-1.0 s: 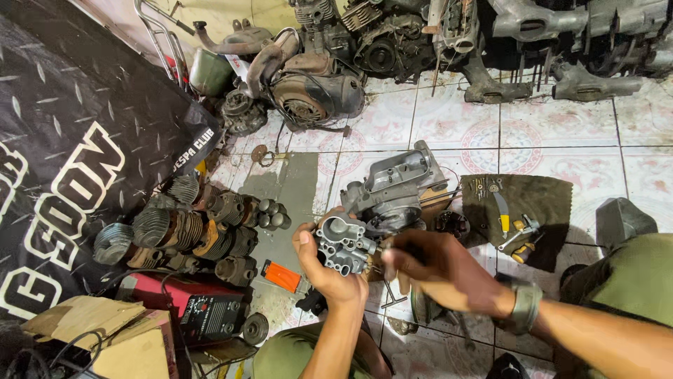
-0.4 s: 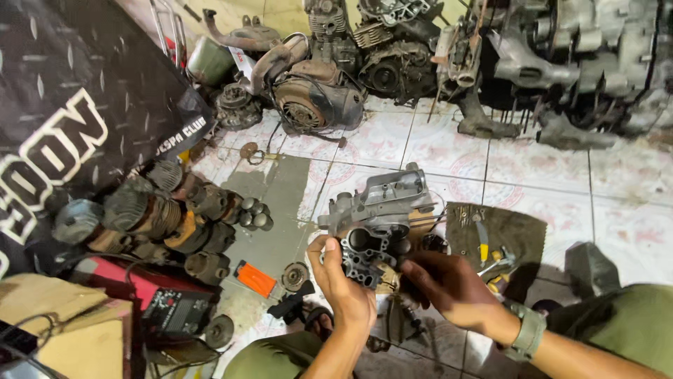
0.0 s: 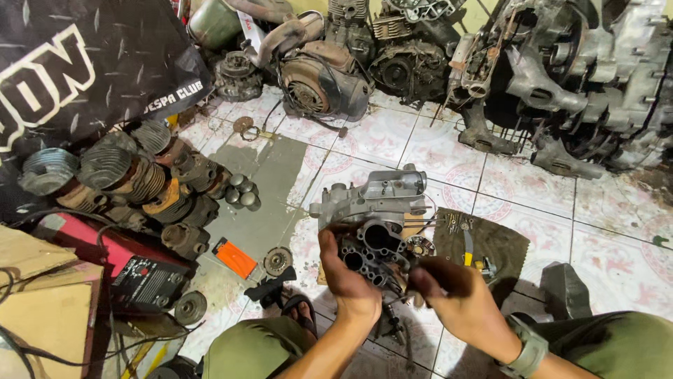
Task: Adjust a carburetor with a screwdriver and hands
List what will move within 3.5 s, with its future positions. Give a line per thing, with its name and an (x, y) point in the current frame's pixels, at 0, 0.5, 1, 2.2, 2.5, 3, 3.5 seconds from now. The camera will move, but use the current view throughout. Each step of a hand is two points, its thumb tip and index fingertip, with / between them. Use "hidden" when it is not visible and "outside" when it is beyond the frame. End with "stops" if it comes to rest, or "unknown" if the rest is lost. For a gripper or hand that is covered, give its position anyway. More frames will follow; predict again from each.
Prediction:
left hand: (323, 237)/(348, 222) (331, 236)/(335, 216) (332, 234)/(347, 243) (333, 229)/(353, 230) stops
right hand: (415, 273)/(408, 284) (412, 277)/(409, 278) (410, 282)/(420, 270) (420, 263)/(420, 286) (421, 266)/(417, 277) (419, 266)/(418, 276) (416, 270)/(417, 270)

